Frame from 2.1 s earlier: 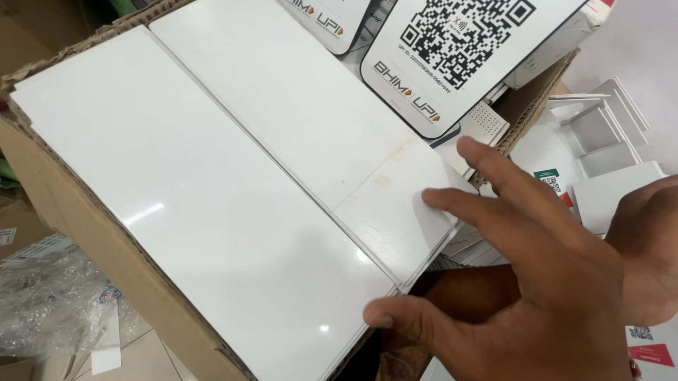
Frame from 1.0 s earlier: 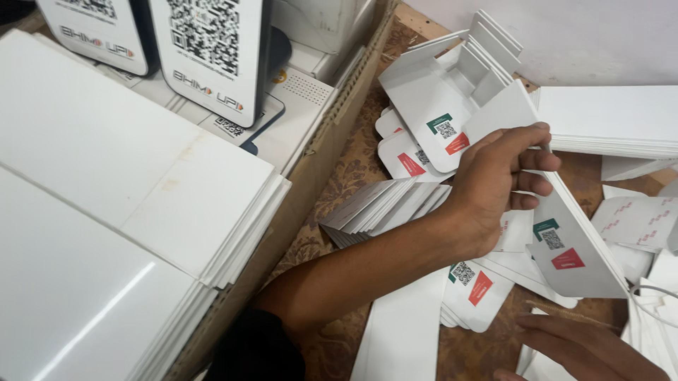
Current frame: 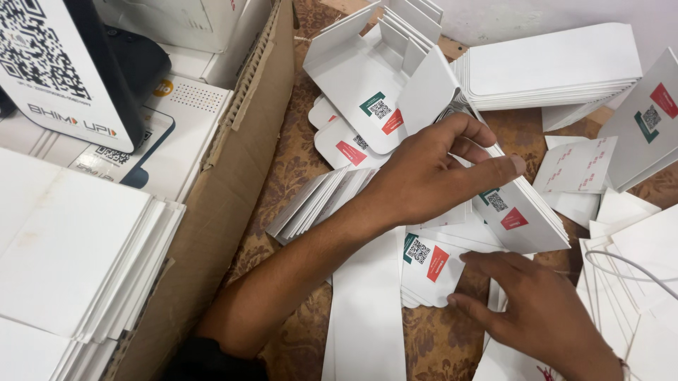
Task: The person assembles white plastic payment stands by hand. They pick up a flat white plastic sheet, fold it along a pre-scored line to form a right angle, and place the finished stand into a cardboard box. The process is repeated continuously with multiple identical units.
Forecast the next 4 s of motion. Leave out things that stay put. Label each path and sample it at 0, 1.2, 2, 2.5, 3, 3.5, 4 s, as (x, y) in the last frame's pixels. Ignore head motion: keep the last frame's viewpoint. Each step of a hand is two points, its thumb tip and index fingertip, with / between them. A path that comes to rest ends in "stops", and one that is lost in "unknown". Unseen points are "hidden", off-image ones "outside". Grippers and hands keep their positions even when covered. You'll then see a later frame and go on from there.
flat white plastic sheet: (368, 307) (442, 275) (481, 250) (522, 239) (364, 148) (340, 123) (341, 127)
left hand: (516, 173)/(489, 150) (507, 152)/(493, 134) (503, 128)/(534, 169) (551, 240)/(534, 137) (321, 61)/(426, 40) (290, 36)/(405, 25) (296, 38)/(404, 29)
right hand: (454, 299)/(468, 263) (476, 303)/(448, 283) (512, 291)/(477, 271) (523, 276)/(491, 268) (399, 317)/(435, 341) (377, 349)/(411, 340) (390, 335)/(404, 329)

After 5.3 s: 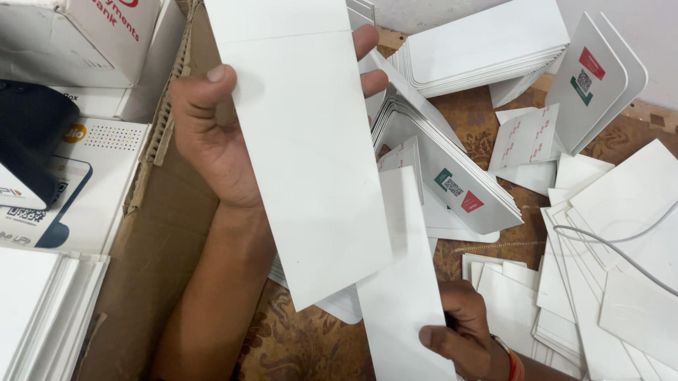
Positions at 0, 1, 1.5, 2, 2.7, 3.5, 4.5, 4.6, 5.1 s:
flat white plastic sheet: (307, 135) (340, 151) (343, 165) (353, 169) (456, 215) (434, 207) (439, 205) (440, 207) (447, 206)
flat white plastic sheet: (405, 291) (532, 219) (529, 216) (529, 223) (457, 219) (435, 212) (439, 205) (437, 207) (446, 205)
left hand: (221, 81)/(310, 6) (317, 78)/(383, 64) (351, 98)/(389, 93) (369, 110)/(405, 120) (477, 210)/(460, 165) (436, 193)/(466, 177) (470, 234)/(423, 129) (493, 237)/(423, 131) (477, 230)/(422, 93)
right hand: (433, 338)/(407, 307) (496, 295)/(491, 254) (502, 296)/(496, 254) (503, 297)/(484, 260) (461, 285)/(440, 261) (445, 249)/(447, 261) (413, 320)/(452, 226) (416, 325)/(451, 228) (438, 332)/(435, 241)

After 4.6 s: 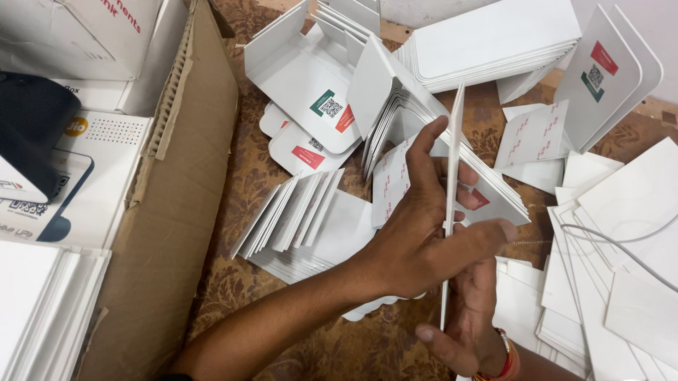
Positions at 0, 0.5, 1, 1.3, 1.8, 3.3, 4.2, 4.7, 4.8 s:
flat white plastic sheet: (451, 203) (461, 202) (464, 210) (439, 200) (453, 215) (441, 200) (430, 203) (418, 192) (416, 191)
flat white plastic sheet: (453, 203) (464, 202) (467, 210) (442, 200) (456, 215) (444, 200) (434, 203) (418, 192) (416, 191)
left hand: (509, 235)/(436, 125) (496, 228)/(440, 85) (493, 234)/(446, 92) (467, 187)/(394, 62) (485, 182)/(409, 81) (474, 208)/(422, 70) (467, 174)/(405, 57) (460, 144)/(364, 88) (479, 168)/(332, 81)
right hand: (424, 323)/(461, 225) (447, 330)/(443, 238) (460, 337)/(437, 244) (508, 346)/(469, 232) (433, 299)/(487, 279) (447, 331)/(432, 249) (439, 329)/(441, 241) (403, 276)/(465, 239) (403, 268)/(465, 248)

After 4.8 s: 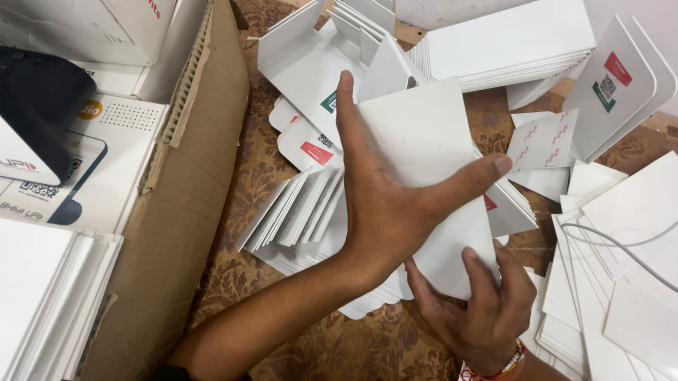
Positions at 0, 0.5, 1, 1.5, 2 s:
flat white plastic sheet: (429, 190) (428, 201) (445, 226) (423, 224) (422, 188)
flat white plastic sheet: (429, 190) (430, 201) (447, 226) (426, 224) (420, 189)
left hand: (498, 168)/(352, 77) (423, 129)/(353, 72) (460, 171)/(411, 90) (444, 170)/(387, 67) (393, 175)/(349, 27)
right hand: (410, 268)/(474, 249) (461, 308)/(533, 266) (466, 276)/(465, 251) (448, 282)/(408, 255) (461, 281)/(448, 206)

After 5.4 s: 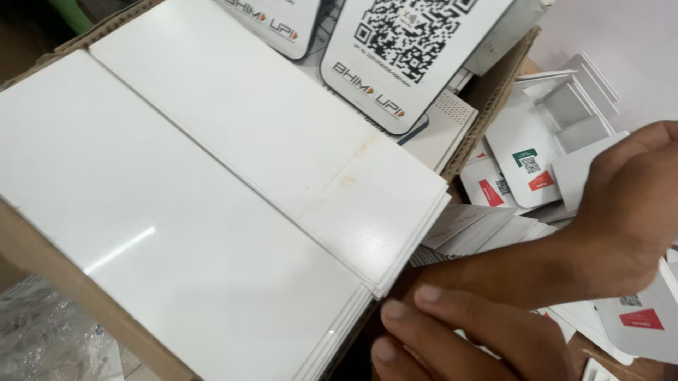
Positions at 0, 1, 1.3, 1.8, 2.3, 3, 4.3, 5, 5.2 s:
flat white plastic sheet: outside outside outside outside outside outside (596, 290) (605, 326) (605, 324)
right hand: (403, 343)/(392, 323) outside outside outside outside outside outside outside outside

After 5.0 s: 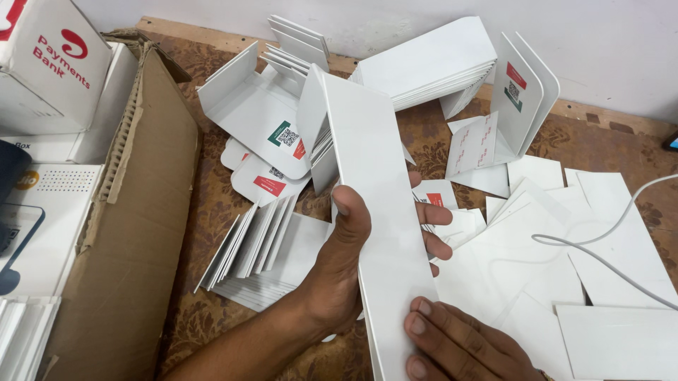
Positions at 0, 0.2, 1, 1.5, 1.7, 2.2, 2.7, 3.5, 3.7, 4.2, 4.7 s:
flat white plastic sheet: (379, 233) (378, 231) (369, 230) (372, 223) (372, 233) (384, 242) (378, 243) (366, 246) (353, 265) (298, 264) outside
flat white plastic sheet: (386, 231) (385, 229) (374, 228) (375, 221) (376, 231) (388, 240) (382, 241) (371, 243) (361, 259) (298, 263) outside
left hand: (335, 192)/(419, 183) (341, 190)/(411, 183) (465, 270)/(405, 221) (408, 230)/(306, 102) (402, 231)/(308, 83) (398, 234)/(319, 108) (414, 242)/(315, 111) (400, 239)/(303, 98) (271, 201)/(291, 105) (266, 139)/(317, 125) (244, 114)/(284, 103)
right hand: (417, 368)/(415, 351) (411, 366)/(409, 349) (450, 354)/(438, 272) (451, 361)/(424, 303) (449, 348)/(424, 306) (441, 351)/(430, 290) (459, 346)/(429, 290) (439, 372)/(426, 287) (437, 374)/(426, 285) (417, 335)/(400, 285) outside/(217, 350)

